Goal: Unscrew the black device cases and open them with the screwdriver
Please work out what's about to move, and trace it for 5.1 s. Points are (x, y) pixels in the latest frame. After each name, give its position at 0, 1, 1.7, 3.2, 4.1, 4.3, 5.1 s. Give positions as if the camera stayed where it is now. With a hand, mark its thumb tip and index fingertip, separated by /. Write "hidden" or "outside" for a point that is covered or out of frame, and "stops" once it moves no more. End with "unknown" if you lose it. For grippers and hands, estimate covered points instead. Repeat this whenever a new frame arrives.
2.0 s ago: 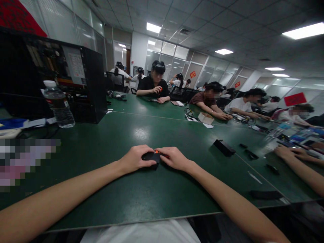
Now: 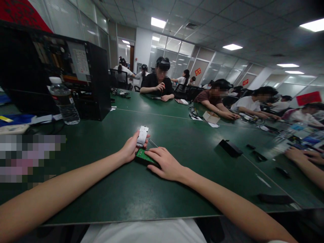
black case body with green circuit board: (146, 157) (257, 170) (255, 174) stops
black case lid with white underside: (143, 136) (162, 152) (181, 151) hidden hidden hidden hidden
left hand: (140, 131)/(150, 136) (161, 153)/(161, 148) (160, 159)/(164, 151) (164, 160)/(165, 164) (164, 161)/(165, 165) (163, 162)/(165, 165) (158, 151)/(160, 153)
right hand: (148, 168)/(143, 154) (251, 163)/(258, 156) (189, 157)/(182, 150) (258, 151)/(258, 161) (262, 151)/(256, 159) (255, 151)/(255, 161) (225, 146)/(227, 143)

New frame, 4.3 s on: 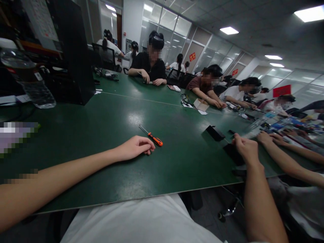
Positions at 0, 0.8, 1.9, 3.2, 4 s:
orange and black screwdriver: (153, 138) (153, 138) (143, 162) (159, 125) (157, 126)
closed black device case: (215, 134) (212, 130) (144, 142) (146, 147) (147, 147)
left hand: (153, 147)/(154, 150) (147, 137)/(150, 139) (147, 144)/(148, 136) (149, 151)/(152, 142) (147, 154)/(152, 141)
right hand: (235, 135)/(233, 143) (210, 131)/(212, 129) (155, 159)/(149, 153) (160, 122)/(160, 122) (159, 124)/(150, 125)

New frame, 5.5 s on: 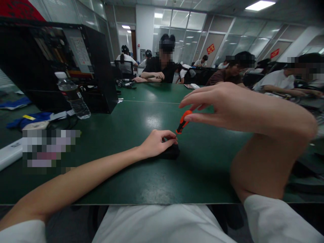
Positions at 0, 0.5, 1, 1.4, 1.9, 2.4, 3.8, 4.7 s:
orange and black screwdriver: (180, 128) (179, 129) (177, 129) (176, 129) (164, 133) (169, 133) (172, 131) (172, 130)
left hand: (176, 141)/(178, 142) (176, 140)/(177, 141) (176, 140)/(179, 141) (176, 141)/(179, 142) (176, 140)/(177, 143) (175, 143)/(174, 149) (167, 152)/(172, 142) (171, 143)/(175, 140)
right hand: (188, 117)/(181, 115) (182, 120)/(177, 119) (179, 125)/(175, 128) (178, 131)/(172, 129) (169, 140)/(156, 128) (173, 126)/(165, 129) (177, 122)/(170, 124) (178, 123)/(172, 126)

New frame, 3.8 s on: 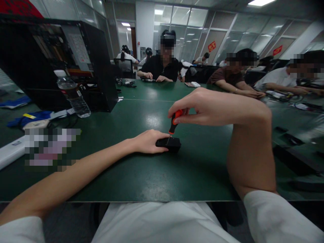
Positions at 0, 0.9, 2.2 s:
left hand: (167, 151)/(173, 141) (171, 141)/(175, 139) (174, 136)/(174, 144)

